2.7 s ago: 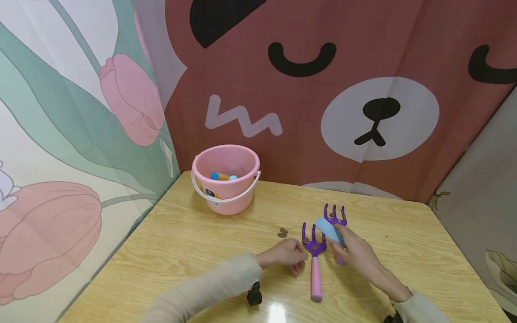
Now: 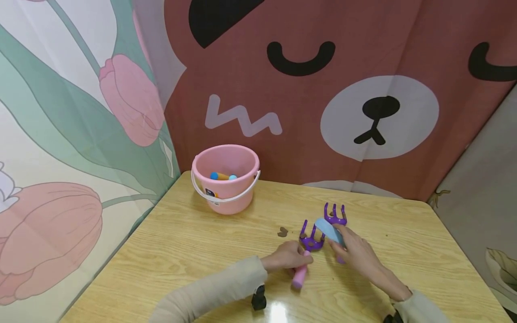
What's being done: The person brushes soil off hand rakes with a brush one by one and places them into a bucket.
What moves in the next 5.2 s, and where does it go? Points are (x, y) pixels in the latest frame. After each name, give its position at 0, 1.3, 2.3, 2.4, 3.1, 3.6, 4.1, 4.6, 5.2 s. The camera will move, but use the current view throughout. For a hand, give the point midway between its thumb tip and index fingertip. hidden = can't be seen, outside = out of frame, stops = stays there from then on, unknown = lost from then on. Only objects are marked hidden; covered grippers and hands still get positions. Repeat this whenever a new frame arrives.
purple hand rake with pink handle: (307, 254) (295, 245) (295, 242) (296, 242) (294, 240) (292, 240) (289, 238) stops
light blue brush: (330, 231) (326, 235) (315, 227) (312, 230) (315, 229) (317, 233) (314, 229) (325, 228) (324, 232)
left hand: (311, 263) (299, 260) (300, 252) (301, 251) (298, 251) (295, 249) (294, 248) stops
right hand: (333, 233) (328, 236) (321, 231) (319, 234) (321, 234) (324, 236) (321, 233) (332, 231) (331, 236)

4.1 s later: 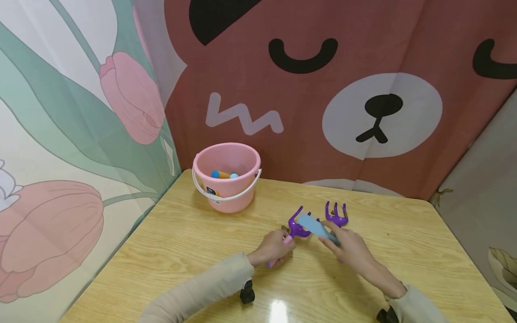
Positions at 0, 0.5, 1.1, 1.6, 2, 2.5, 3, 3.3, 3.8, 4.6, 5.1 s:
light blue brush: (316, 228) (327, 227) (325, 231) (324, 231) (328, 229) (323, 233) (330, 222) (324, 230) (327, 223) (331, 220) (327, 226)
left hand: (295, 247) (294, 246) (293, 245) (293, 245) (294, 246) (294, 246) (294, 244) (294, 245) (297, 237) (292, 236) (293, 242)
right hand: (323, 232) (334, 230) (332, 235) (330, 234) (334, 232) (331, 235) (336, 226) (331, 232) (334, 227) (336, 223) (333, 229)

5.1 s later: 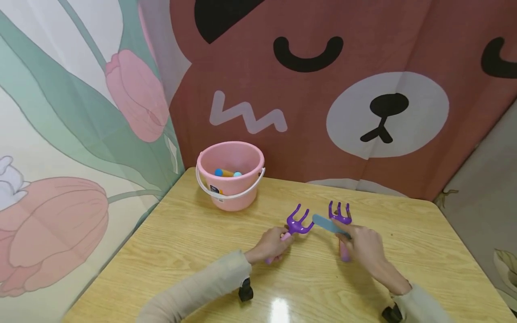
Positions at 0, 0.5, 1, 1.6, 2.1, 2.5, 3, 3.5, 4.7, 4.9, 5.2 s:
purple hand rake with pink handle: (290, 233) (289, 236) (288, 235) (289, 234) (291, 236) (293, 238) (290, 233) (282, 223) (279, 200) (279, 198) (278, 193)
left hand: (296, 241) (294, 243) (295, 243) (294, 243) (297, 244) (299, 244) (295, 241) (289, 229) (284, 206) (284, 203) (283, 197)
right hand: (337, 229) (335, 231) (335, 231) (334, 226) (331, 223) (327, 220) (333, 225) (336, 227) stops

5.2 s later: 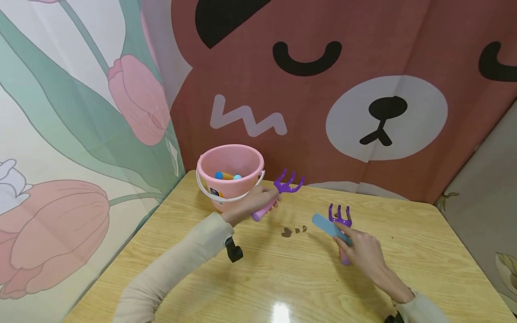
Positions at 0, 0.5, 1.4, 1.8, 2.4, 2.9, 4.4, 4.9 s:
purple hand rake with pink handle: (277, 195) (269, 183) (250, 167) (242, 165) (234, 167) (231, 171) stops
left hand: (282, 199) (275, 187) (254, 171) (245, 170) (239, 166) (234, 168) (235, 161) (237, 157)

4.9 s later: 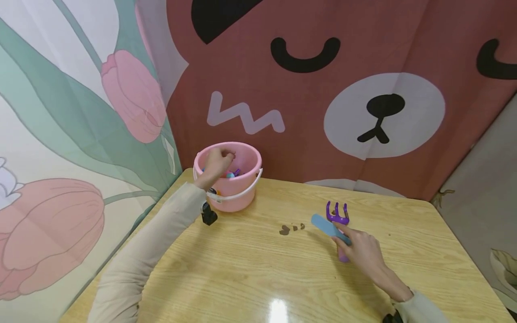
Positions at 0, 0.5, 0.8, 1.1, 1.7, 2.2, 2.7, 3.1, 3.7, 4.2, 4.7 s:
light blue brush: (330, 228) (331, 229) (333, 229) (336, 229) (342, 229) (346, 229) (352, 228) (352, 229) (356, 230) stops
left hand: (235, 154) (239, 154) (243, 156) (248, 157) (262, 165) (273, 174) (280, 190) (285, 198) (293, 211) (305, 223) (323, 238)
right hand: (336, 232) (337, 232) (340, 233) (344, 233) (349, 233) (353, 232) (358, 233) (357, 231) (361, 233) stops

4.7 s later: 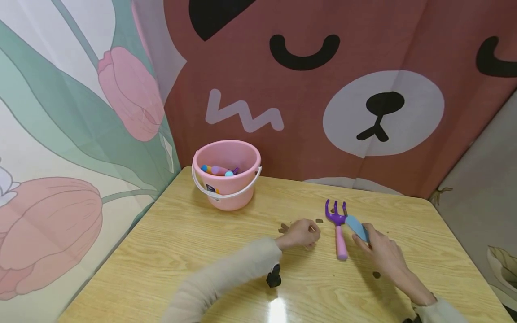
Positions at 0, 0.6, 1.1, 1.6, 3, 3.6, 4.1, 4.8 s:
purple hand rake with pink handle: (338, 227) (338, 227) (338, 227) (338, 227) (333, 225) (330, 223) (325, 221) (314, 220)
light blue brush: (358, 229) (359, 230) (357, 231) (357, 230) (356, 232) (353, 233) (351, 235) (346, 234)
left hand: (322, 236) (335, 240) (338, 245) (342, 247) (339, 240) (335, 238) (330, 235) (319, 232)
right hand: (360, 231) (361, 232) (359, 233) (359, 232) (359, 234) (357, 235) (354, 237) (349, 236)

